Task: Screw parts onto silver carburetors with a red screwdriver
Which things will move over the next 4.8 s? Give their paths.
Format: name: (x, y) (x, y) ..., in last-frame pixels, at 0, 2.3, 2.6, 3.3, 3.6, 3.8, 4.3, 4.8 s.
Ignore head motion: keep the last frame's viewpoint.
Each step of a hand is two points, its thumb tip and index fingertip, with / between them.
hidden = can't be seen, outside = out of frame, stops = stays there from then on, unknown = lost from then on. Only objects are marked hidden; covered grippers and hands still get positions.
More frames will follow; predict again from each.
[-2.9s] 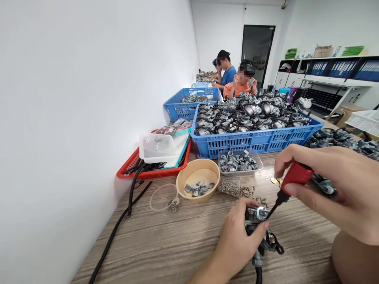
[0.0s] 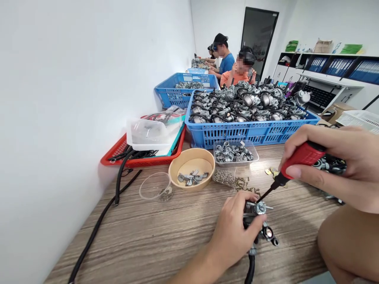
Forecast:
red screwdriver: hidden hidden (289, 174) (282, 178) (284, 177) (279, 174) (284, 178) (282, 178)
silver carburetor: (257, 223) (256, 223) (257, 222) (257, 222) (256, 220) (254, 219) (253, 214) (252, 211)

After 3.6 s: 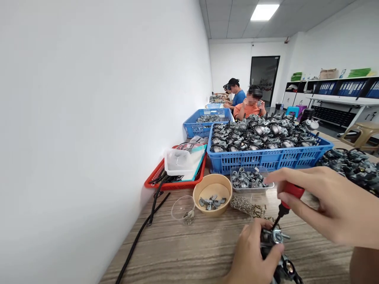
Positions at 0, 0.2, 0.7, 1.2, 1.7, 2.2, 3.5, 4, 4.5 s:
red screwdriver: (287, 201) (284, 199) (289, 202) (287, 202) (288, 204) (285, 203) (291, 203) (287, 197) (316, 193)
silver carburetor: (275, 252) (274, 252) (272, 246) (271, 243) (271, 241) (270, 244) (274, 248) (275, 249) (278, 257)
right hand: (277, 194)/(265, 185) (273, 192)/(270, 187) (274, 195)/(275, 187) (272, 192)/(282, 193) (273, 192)/(282, 195) (274, 191)/(280, 195) (279, 195)/(286, 194) (279, 197)/(287, 196) (323, 186)/(312, 186)

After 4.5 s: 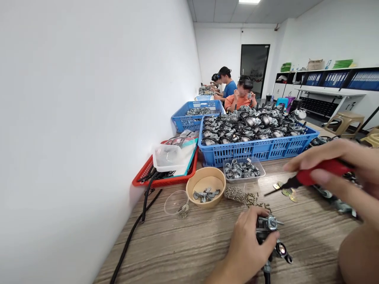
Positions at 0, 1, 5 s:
silver carburetor: (269, 237) (284, 242) hidden
left hand: (272, 235)/(269, 218) (268, 232)/(264, 211) unknown
right hand: (312, 171)/(302, 172) (300, 230)/(306, 240) (248, 122)/(253, 116)

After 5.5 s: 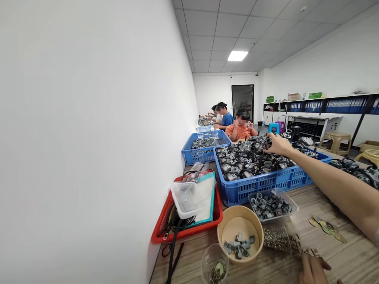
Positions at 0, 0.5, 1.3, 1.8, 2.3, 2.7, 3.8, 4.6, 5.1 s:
silver carburetor: (265, 144) (299, 164) outside outside outside outside outside outside outside
small silver metal fitting: hidden hidden hidden hidden hidden hidden hidden (279, 199) (301, 203)
right hand: (263, 151)/(267, 137) (295, 177)/(305, 149) outside outside (330, 257)/(320, 248) (328, 255)/(321, 256) (335, 254)/(339, 260) (284, 207)/(283, 209) (306, 205)/(308, 207)

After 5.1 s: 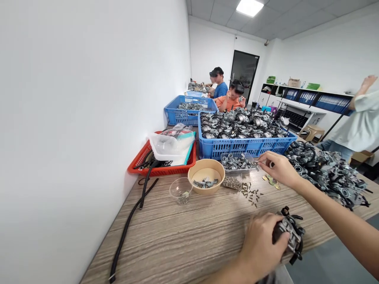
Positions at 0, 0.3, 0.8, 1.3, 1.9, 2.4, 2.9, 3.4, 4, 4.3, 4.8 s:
red screwdriver: hidden hidden hidden hidden (320, 197) (322, 188) (284, 178) (286, 179) (342, 201) (347, 208) (347, 210)
small silver metal fitting: (256, 161) (294, 210) (298, 237) (295, 239) (295, 239) (296, 240) (295, 238) stops
left hand: (288, 237)/(288, 221) (290, 245)/(288, 230) (294, 253)/(289, 233) (295, 249)/(292, 232) (300, 251)/(291, 231) (301, 254)/(292, 232) (296, 250)/(291, 229) (296, 249)/(292, 230) (293, 245)/(290, 229) stops
right hand: (259, 162)/(260, 165) (296, 208)/(304, 217) (310, 239)/(307, 241) (340, 213)/(340, 224) (325, 177)/(328, 186) (321, 177)/(327, 181) (286, 173)/(293, 172) (289, 174)/(296, 173) (347, 195)/(355, 191) (357, 203)/(365, 200) (356, 205)/(363, 201)

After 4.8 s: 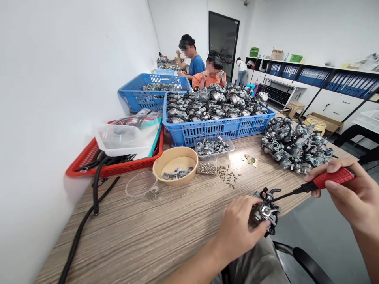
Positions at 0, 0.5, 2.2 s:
red screwdriver: (314, 185) (309, 186) (305, 201)
right hand: (322, 179)/(329, 173) (318, 181)/(325, 177) (315, 199)/(308, 199)

